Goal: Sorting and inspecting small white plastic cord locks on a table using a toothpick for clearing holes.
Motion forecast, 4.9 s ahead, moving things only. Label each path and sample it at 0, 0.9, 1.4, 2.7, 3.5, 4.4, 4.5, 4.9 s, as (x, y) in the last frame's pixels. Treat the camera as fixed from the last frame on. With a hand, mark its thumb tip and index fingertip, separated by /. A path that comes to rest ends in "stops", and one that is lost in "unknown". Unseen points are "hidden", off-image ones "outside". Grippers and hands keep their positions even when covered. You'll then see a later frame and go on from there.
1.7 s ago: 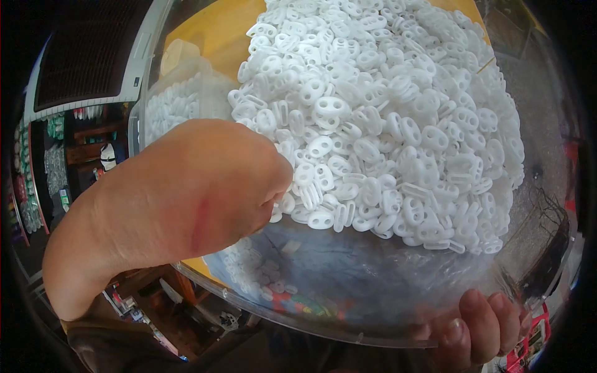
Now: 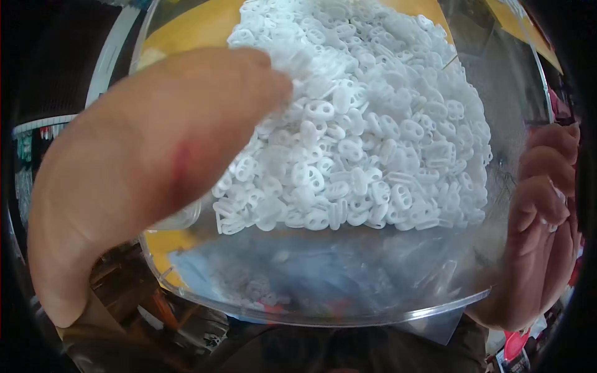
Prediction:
left hand: (278, 123)/(286, 106) (214, 113)/(233, 101) (300, 158)/(316, 150) (337, 167)/(340, 158) (532, 113)/(504, 88) (306, 152)/(312, 142) (310, 161)/(316, 147) (327, 161)/(319, 150)
right hand: (569, 153)/(554, 107) (552, 120)/(527, 67) (558, 148)/(546, 105) (571, 175)/(571, 134) (579, 206)/(566, 130) (570, 172)/(574, 139) (572, 177)/(576, 144) unknown

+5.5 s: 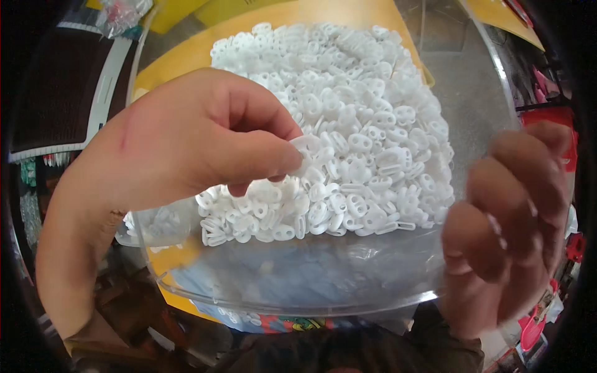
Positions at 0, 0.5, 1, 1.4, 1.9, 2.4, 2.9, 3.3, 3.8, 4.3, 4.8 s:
handful of white plastic cord lock inserts: hidden (458, 221) (357, 372) outside outside outside hidden hidden hidden hidden hidden
white two-hole cord lock insert: hidden hidden hidden hidden hidden hidden outside outside (272, 341) (279, 330) (275, 326)
left hand: (292, 161)/(288, 156) (425, 256)/(459, 218) outside (216, 344)/(218, 337) (253, 370)/(252, 371) outside outside outside/(269, 366) (209, 319)/(205, 318) (193, 284)/(188, 281) (195, 282)/(191, 283)
right hand: (562, 156)/(543, 108) (515, 134)/(463, 97) (413, 349)/(338, 345) (314, 361)/(298, 365) outside/(283, 366) outside/(280, 371) outside outside/(267, 370) (272, 341)/(271, 340) (276, 333)/(281, 328) (274, 328)/(274, 325)

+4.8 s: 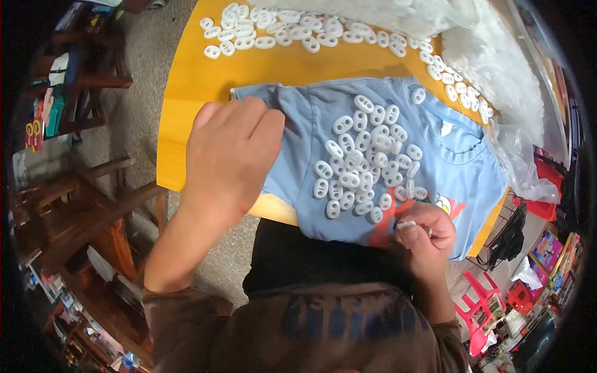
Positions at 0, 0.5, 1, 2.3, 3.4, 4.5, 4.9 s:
white two-hole cord lock insert: (406, 225) (399, 226) (406, 268) (423, 284) (422, 277) (425, 286) (425, 282)
left hand: (269, 131)/(267, 128) (329, 213)/(336, 211) (386, 269)/(394, 267) (413, 277)/(406, 274) (412, 276)/(416, 269) (412, 285)/(419, 276) (403, 284)/(410, 276)
right hand: (401, 229)/(406, 223) (405, 232)/(401, 228) (414, 271)/(406, 266) (427, 287)/(424, 284) (421, 282)/(424, 280) (429, 289)/(426, 289) (430, 286)/(424, 285)

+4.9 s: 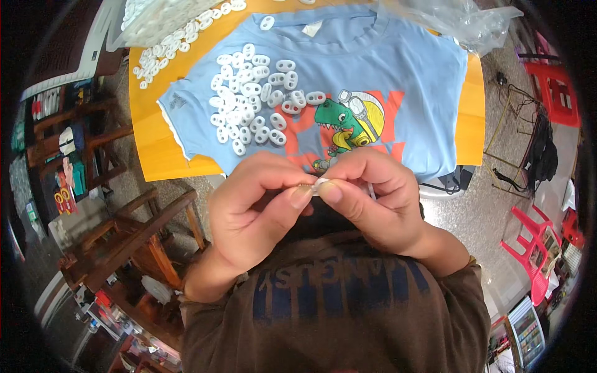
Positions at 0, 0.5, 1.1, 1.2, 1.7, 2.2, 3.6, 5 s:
handful of white plastic cord lock inserts: (370, 190) (358, 186) (353, 166) hidden hidden hidden hidden (374, 161)
white two-hole cord lock insert: (320, 186) (301, 180) (297, 166) (293, 161) (267, 164) (277, 170) (302, 165) (315, 177)
white oval cord lock shell: (315, 97) (315, 97) (315, 97) (315, 97) (313, 98) (316, 115) (328, 152) (328, 171)
small metal spring: (305, 186) (293, 173) (300, 157) (293, 154) (271, 156) (286, 161) (313, 156) hidden
left hand: (305, 198)/(306, 185) (294, 190)/(285, 181) (299, 178)/(291, 161) (288, 171)/(282, 157) (258, 168)/(253, 156) (270, 167)/(265, 154) (291, 161)/(287, 146) (306, 181)/(304, 161)
right hand: (331, 191)/(326, 192) (317, 191)/(310, 183) (314, 166)/(305, 159) (321, 145)/(313, 140) (325, 109)/(325, 95) (325, 97)/(320, 117) (338, 130)/(324, 128) (340, 168)/(326, 156)

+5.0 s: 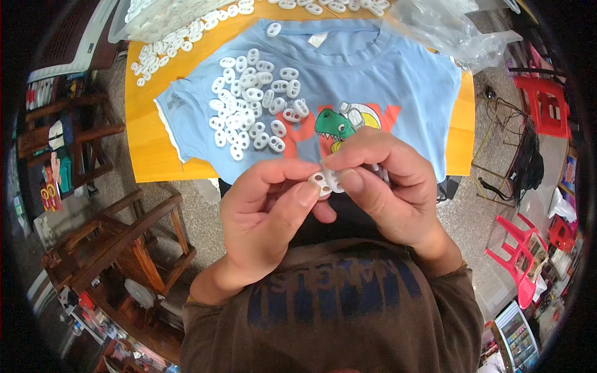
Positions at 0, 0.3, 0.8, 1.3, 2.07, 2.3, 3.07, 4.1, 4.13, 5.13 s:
handful of white plastic cord lock inserts: (378, 171) (382, 193) (389, 234) (389, 246) (379, 228) (379, 232) (380, 237) (386, 272) (387, 275) (391, 295)
white two-hole cord lock insert: (319, 185) (323, 200) (331, 240) (328, 252) (327, 238) (329, 240) (332, 239) (344, 272) (345, 275) (364, 302)
white oval cord lock shell: (334, 179) (338, 203) (349, 250) (351, 261) (341, 242) (341, 246) (341, 244) (353, 286) (354, 290) (371, 307)
left hand: (310, 188)/(309, 169) (315, 207)/(313, 186) (326, 241)/(319, 224) (325, 251)/(318, 239) (324, 240)/(319, 215) (321, 246)/(318, 221) (324, 246)/(325, 211) (339, 279)/(340, 246) (339, 282)/(340, 249) (358, 301)/(362, 282)
right hand: (345, 176)/(333, 165) (349, 193)/(336, 187) (360, 238)/(352, 226) (359, 247)/(356, 241) (349, 235)/(343, 228) (351, 235)/(345, 232) (350, 239)/(339, 227) (362, 274)/(351, 268) (363, 279)/(352, 272) (371, 305)/(371, 293)

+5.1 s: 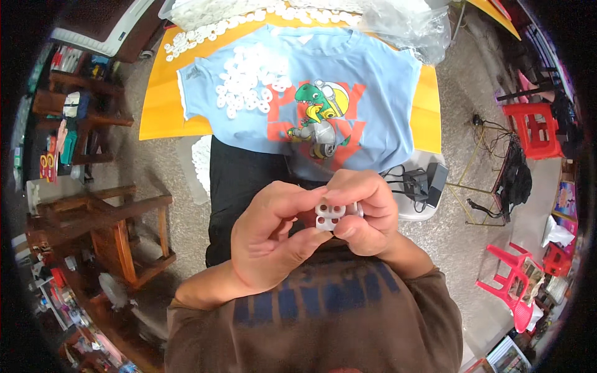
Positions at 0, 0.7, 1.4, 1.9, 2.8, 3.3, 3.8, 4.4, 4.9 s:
handful of white plastic cord lock inserts: (355, 209) (357, 195) (356, 203) hidden hidden hidden hidden hidden hidden
white two-hole cord lock insert: (326, 223) (324, 213) (317, 217) (319, 226) (311, 130) (308, 109) (321, 109) stops
white oval cord lock shell: (330, 209) (324, 196) (319, 201) (323, 193) (303, 105) (306, 90) (317, 84) (359, 80) (370, 82)
left hand: (322, 234)/(321, 190) (309, 222)/(319, 214) (305, 227)/(314, 223) (307, 230)/(314, 229) (289, 115)/(305, 106) (292, 90)/(298, 91) (309, 96)/(308, 88) (316, 112)/(321, 90) (210, 107)/(207, 89)
right hand: (335, 229)/(330, 197) (339, 204)/(331, 187) (332, 209)/(325, 195) (340, 197)/(331, 186) (309, 121)/(305, 102) (310, 112)/(303, 83) (322, 102)/(315, 75) (366, 74)/(356, 75) (375, 78)/(367, 78)

